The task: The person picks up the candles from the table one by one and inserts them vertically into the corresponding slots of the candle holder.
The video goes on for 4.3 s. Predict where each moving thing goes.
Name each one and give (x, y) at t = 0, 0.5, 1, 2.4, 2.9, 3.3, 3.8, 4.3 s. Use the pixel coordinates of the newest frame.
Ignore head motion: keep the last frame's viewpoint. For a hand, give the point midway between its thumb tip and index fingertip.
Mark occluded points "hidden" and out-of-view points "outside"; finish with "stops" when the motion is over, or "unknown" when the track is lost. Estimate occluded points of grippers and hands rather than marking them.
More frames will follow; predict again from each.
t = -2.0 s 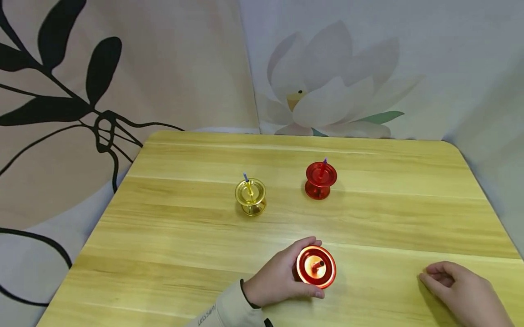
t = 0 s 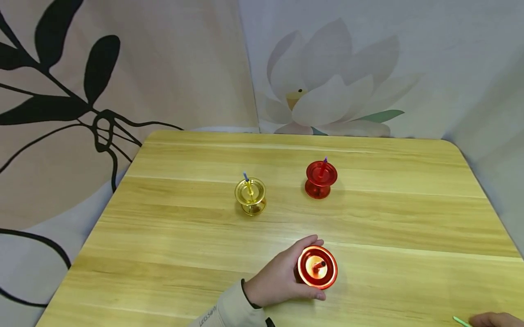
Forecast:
thin green candle: hidden hidden (445, 302) (399, 279) (396, 279) (389, 274) (377, 269) (367, 266)

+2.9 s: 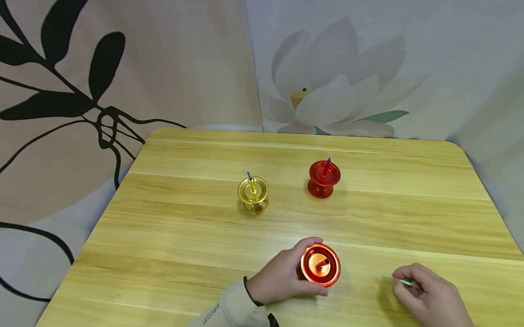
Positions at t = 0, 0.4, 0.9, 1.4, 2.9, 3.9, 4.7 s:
thin green candle: (399, 280) (392, 275) (380, 270) (370, 267) (338, 257) (332, 256) hidden
right hand: (389, 280) (382, 276) (370, 272) (357, 268) (330, 262) (322, 262) unknown

